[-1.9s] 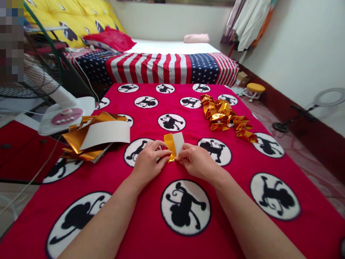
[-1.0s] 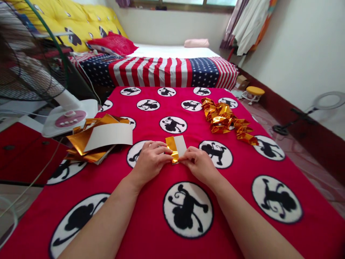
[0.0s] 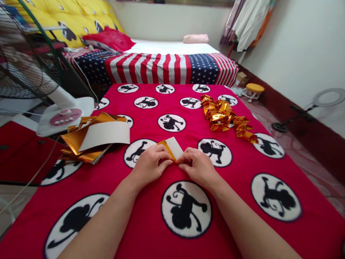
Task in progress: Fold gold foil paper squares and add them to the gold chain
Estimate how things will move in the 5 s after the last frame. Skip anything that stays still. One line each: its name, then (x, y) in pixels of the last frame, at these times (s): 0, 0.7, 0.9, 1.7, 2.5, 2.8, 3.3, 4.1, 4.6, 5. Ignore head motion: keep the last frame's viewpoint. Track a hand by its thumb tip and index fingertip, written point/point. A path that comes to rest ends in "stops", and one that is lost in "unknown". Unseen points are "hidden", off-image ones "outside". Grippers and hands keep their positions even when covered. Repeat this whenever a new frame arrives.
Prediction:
left hand: (172, 161)/(171, 163) (171, 157)/(170, 161) (171, 156)/(169, 160) (170, 155)/(167, 160) (171, 155)/(167, 160) (166, 154)/(166, 159) (163, 156)/(163, 160) (165, 158)/(164, 161) (171, 157)/(171, 158) (167, 156)/(170, 156)
right hand: (181, 165)/(177, 163) (178, 161)/(180, 165) (179, 161)/(180, 165) (180, 161)/(180, 165) (179, 162)/(179, 156) (179, 162)/(175, 159) (178, 162)/(175, 159) (179, 162)/(175, 159) (176, 159)/(175, 159) (180, 160)/(175, 158)

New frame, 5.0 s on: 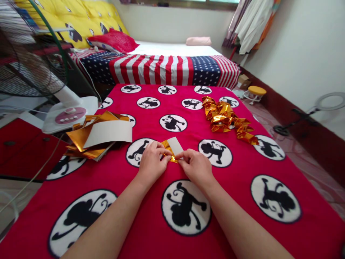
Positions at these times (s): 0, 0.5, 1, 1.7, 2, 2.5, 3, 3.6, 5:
left hand: (168, 155)/(171, 156) (168, 154)/(172, 155) (164, 151)/(169, 151) (171, 154)/(177, 155) (172, 155)/(175, 154) (168, 153)/(173, 157) (170, 153)/(176, 152) (169, 154)/(173, 157) (175, 153)/(176, 153)
right hand: (181, 159)/(176, 158) (179, 160)/(176, 159) (182, 152)/(176, 154) (187, 151)/(180, 143) (190, 158)/(179, 148) (183, 154)/(177, 154) (184, 155)/(179, 158) (186, 155)/(182, 155) (181, 160)/(182, 163)

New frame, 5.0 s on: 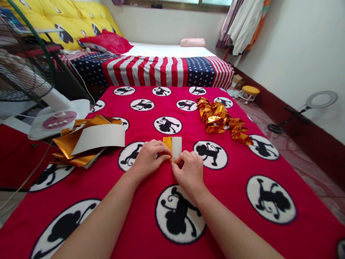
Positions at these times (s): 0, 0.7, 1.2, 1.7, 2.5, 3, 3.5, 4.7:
right hand: (176, 163)/(177, 167) (176, 163)/(177, 167) (176, 163)/(177, 167) (176, 163)/(177, 167) (175, 162)/(174, 160) (174, 164)/(169, 165) (173, 163)/(169, 164) (174, 153)/(175, 154)

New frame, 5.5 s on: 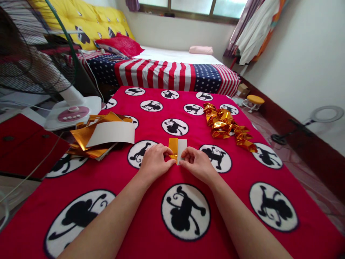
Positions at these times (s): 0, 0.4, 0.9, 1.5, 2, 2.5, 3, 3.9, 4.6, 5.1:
right hand: (182, 162)/(183, 160) (178, 162)/(182, 161) (177, 162)/(181, 161) (195, 163)/(184, 156) (188, 164)/(181, 155) (187, 165)/(181, 158) (187, 160)/(184, 164) (181, 156)/(180, 154) stops

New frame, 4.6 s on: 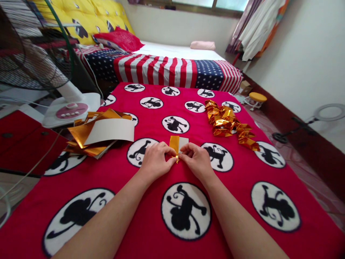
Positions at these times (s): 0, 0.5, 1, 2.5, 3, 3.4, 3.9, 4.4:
right hand: (181, 155)/(180, 152) (182, 154)/(181, 152) (183, 154)/(182, 154) (183, 158)/(186, 162) (182, 159)/(185, 161) (181, 158)/(182, 159) (181, 156)/(180, 157) (179, 153)/(182, 155)

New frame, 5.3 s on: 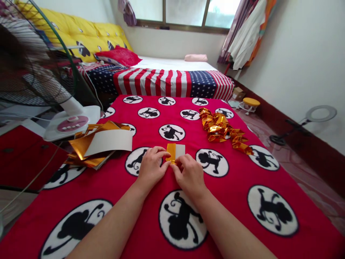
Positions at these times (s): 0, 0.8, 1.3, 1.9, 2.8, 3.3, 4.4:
gold and white foil paper: (175, 153) (171, 156) (168, 158) (168, 166) (171, 164) (170, 164) (172, 160)
left hand: (169, 160)/(171, 156) (162, 155)/(165, 154) (164, 158)/(161, 145) (165, 163)/(167, 155) (161, 170)/(171, 174) (163, 171)/(172, 168) (169, 169)/(169, 171)
right hand: (174, 163)/(176, 164) (185, 161)/(180, 163) (178, 161)/(176, 158) (181, 158)/(176, 162) (180, 164)/(173, 160) (179, 168)/(174, 157) (178, 164)/(175, 155)

